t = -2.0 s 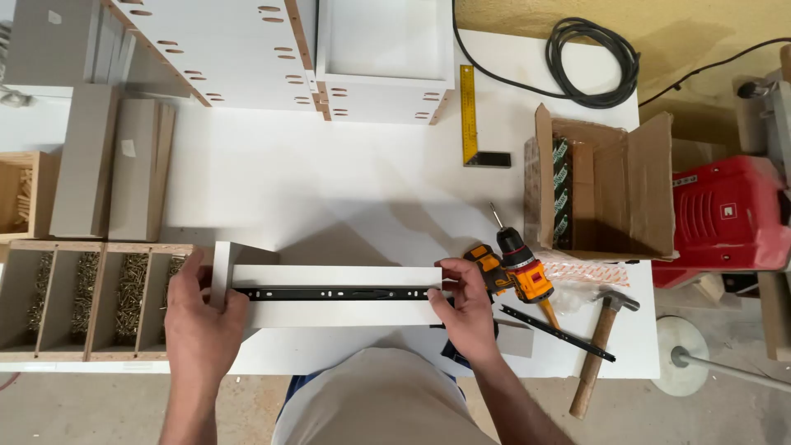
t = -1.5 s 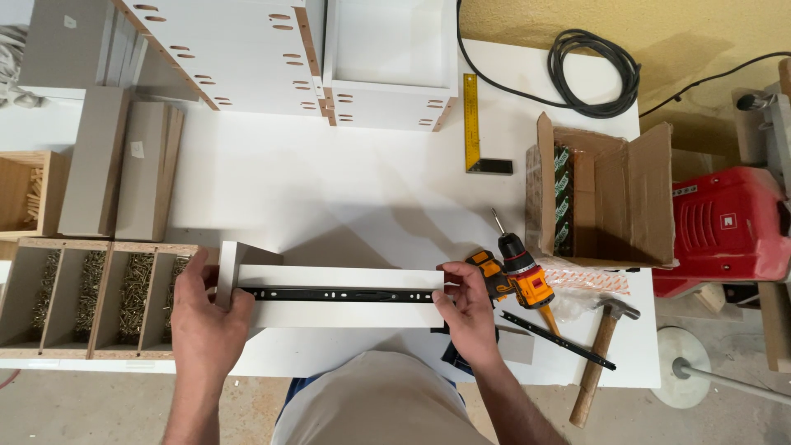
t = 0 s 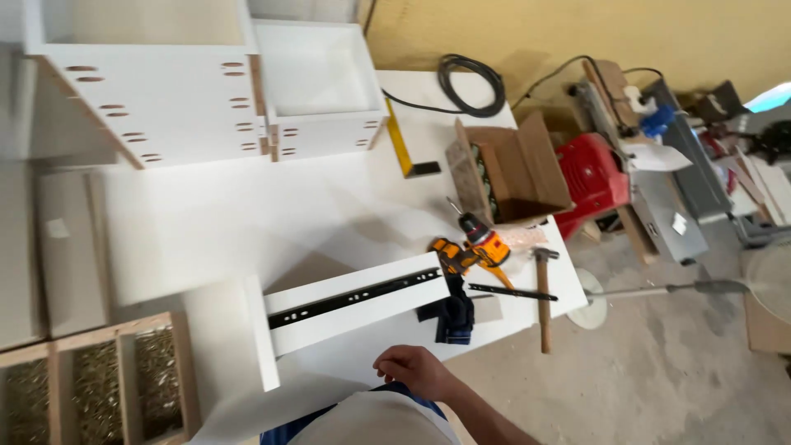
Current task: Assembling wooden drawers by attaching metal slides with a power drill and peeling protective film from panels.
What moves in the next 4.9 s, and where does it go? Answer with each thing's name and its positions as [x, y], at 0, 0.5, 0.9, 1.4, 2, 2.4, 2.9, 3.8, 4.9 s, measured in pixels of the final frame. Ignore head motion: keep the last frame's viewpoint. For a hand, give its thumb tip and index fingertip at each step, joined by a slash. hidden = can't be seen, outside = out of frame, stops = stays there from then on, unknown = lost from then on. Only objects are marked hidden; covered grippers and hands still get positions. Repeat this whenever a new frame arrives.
orange and black cordless drill: [482, 242] [484, 235] [471, 234] [528, 300] [547, 302] [557, 287] [542, 284] [551, 232] [520, 232]
small brass screw: hidden hidden [455, 306] [480, 289] [466, 294] [438, 274] [428, 281] [454, 261] hidden
right hand: [381, 363]/[376, 371] [468, 262]/[483, 249] [455, 248]/[453, 241] [496, 319]/[503, 284] [513, 324]/[512, 301] [521, 310]/[524, 307] [520, 312]/[520, 296] [545, 267]/[539, 257] [499, 249]/[529, 250]

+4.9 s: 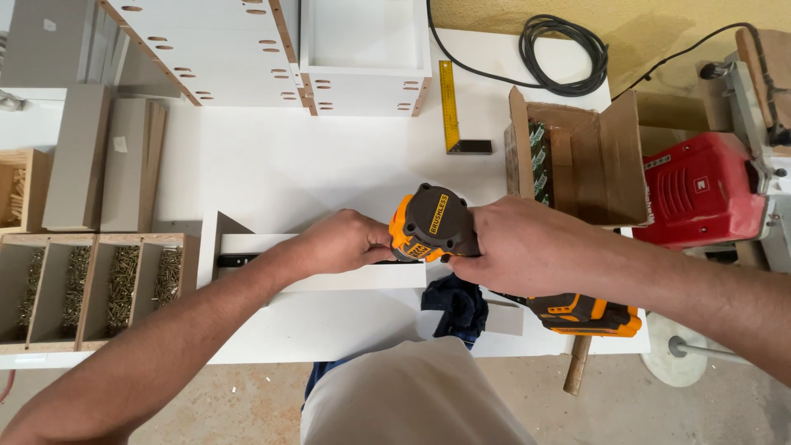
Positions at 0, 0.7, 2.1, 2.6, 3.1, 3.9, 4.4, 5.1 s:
orange and black cordless drill: [440, 227] [438, 226] [437, 222] [438, 235] [440, 233] [441, 235] [482, 275] [514, 289]
left hand: [395, 254]/[395, 254] [393, 256]/[394, 256] [428, 266]/[450, 182] [435, 277]/[451, 195] [437, 277]/[449, 198] [448, 273]/[447, 199] [211, 204]/[208, 172] [198, 240]/[206, 223]
right hand: [449, 248]/[488, 259] [448, 250]/[486, 260] [447, 252]/[485, 261] [457, 263]/[485, 264] [459, 254]/[487, 258] [458, 254]/[488, 254] [511, 292]/[509, 272] [490, 287]/[501, 278]

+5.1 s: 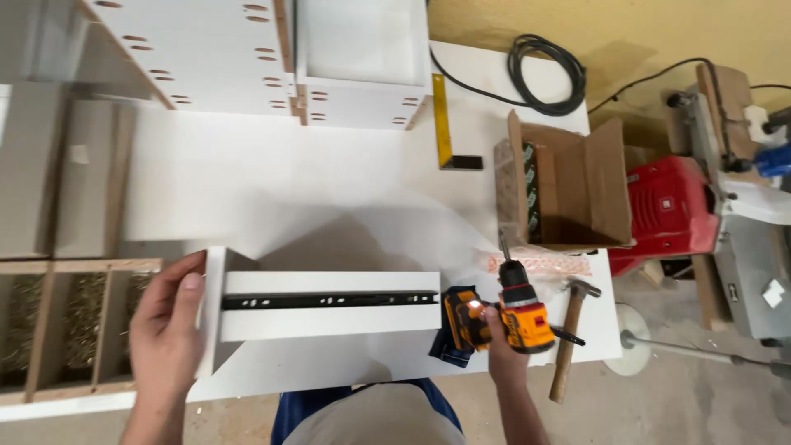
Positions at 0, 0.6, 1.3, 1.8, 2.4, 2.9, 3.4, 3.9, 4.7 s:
black metal drawer slide: [331, 300] [321, 308] [333, 298] [324, 301] [310, 301] stops
orange and black cordless drill: [519, 315] [479, 258] [479, 254] [479, 254] [479, 254] [479, 254] [479, 254] [478, 255] [569, 299]
left hand: [193, 283]/[199, 260] [199, 286]/[184, 256] [142, 281]/[210, 216] [177, 296]/[232, 227] [133, 372]/[138, 367] outside outside [32, 343]/[21, 334] [233, 399]/[211, 399]
right hand: [491, 311]/[499, 300] [456, 259]/[463, 254] [489, 252]/[433, 251] [477, 267]/[423, 250] [408, 347]/[407, 356] [349, 348]/[354, 356] [360, 352]/[358, 364] [457, 285]/[484, 278] [521, 295]/[520, 302]

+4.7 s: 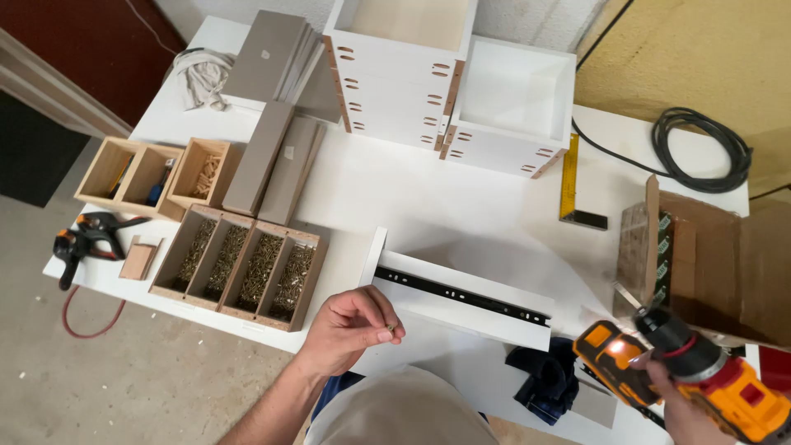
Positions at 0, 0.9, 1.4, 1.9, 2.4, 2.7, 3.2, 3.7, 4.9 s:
orange and black cordless drill: [707, 375] outside [488, 288] [417, 233] [408, 235] [406, 236] [407, 236] [409, 234] [416, 230]
small brass screw: [393, 329] [406, 338] [400, 272] hidden hidden hidden hidden hidden hidden
left hand: [390, 336]/[377, 329] [404, 340]/[401, 337] [397, 283]/[397, 276] [393, 271]/[391, 257] [390, 267]/[387, 260] [391, 267]/[385, 262] [392, 262]/[386, 264] [392, 265]/[384, 264] [389, 260]/[390, 256]
right hand: [643, 360]/[641, 368] [582, 439]/[596, 419] [499, 340]/[518, 327] [446, 274]/[464, 279] [437, 272]/[456, 279] [437, 274]/[455, 278] [429, 268]/[461, 279] [440, 274]/[464, 281] [459, 280]/[482, 281]

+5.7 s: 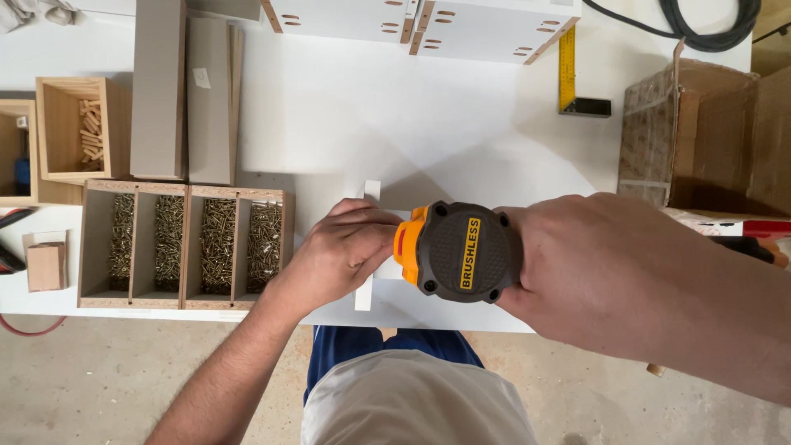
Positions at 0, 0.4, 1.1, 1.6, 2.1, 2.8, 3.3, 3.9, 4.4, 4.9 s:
orange and black cordless drill: [461, 251] [467, 231] [466, 230] [459, 244] [473, 242] [474, 254] [470, 264] [467, 255] [471, 248] [471, 245]
left hand: [401, 244]/[401, 238] [401, 241]/[400, 235] [401, 243]/[401, 236] [399, 243]/[398, 239] [378, 244]/[357, 173] [376, 248]/[373, 182] stops
right hand: [515, 287]/[523, 264] [516, 267]/[546, 262] [512, 269]/[545, 261] [506, 274]/[518, 268] [514, 268]/[550, 285] [537, 272]/[513, 268] [539, 275]/[514, 266] [535, 266]/[499, 260] [500, 284]/[510, 266] [508, 273]/[515, 262]

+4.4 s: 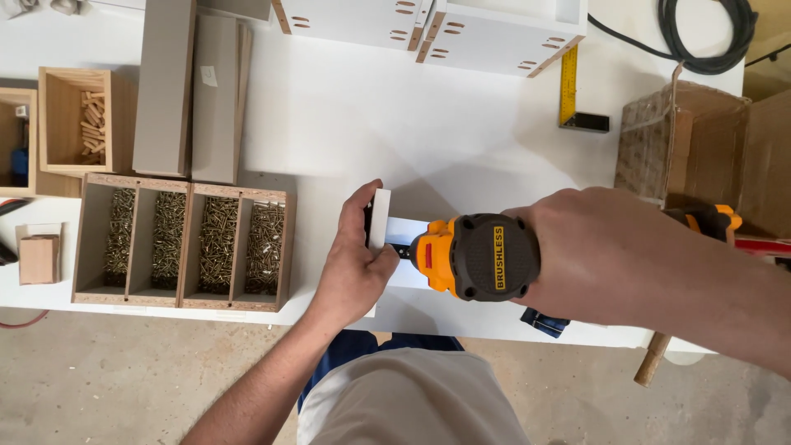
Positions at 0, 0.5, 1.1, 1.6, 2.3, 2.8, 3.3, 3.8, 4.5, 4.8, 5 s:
orange and black cordless drill: [482, 257] [481, 254] [484, 268] [486, 259] [480, 262] [480, 262] [476, 268] [477, 270] [473, 256] [548, 330] [764, 345]
right hand: [510, 293]/[519, 276] [518, 283]/[523, 272] [550, 280]/[520, 279] [553, 278]/[515, 278] [548, 276]/[505, 273] [549, 279]/[509, 275] [551, 278]/[506, 278] [554, 281]/[511, 277] [523, 275]/[528, 278] [595, 362]/[574, 310] [715, 360]/[729, 328]

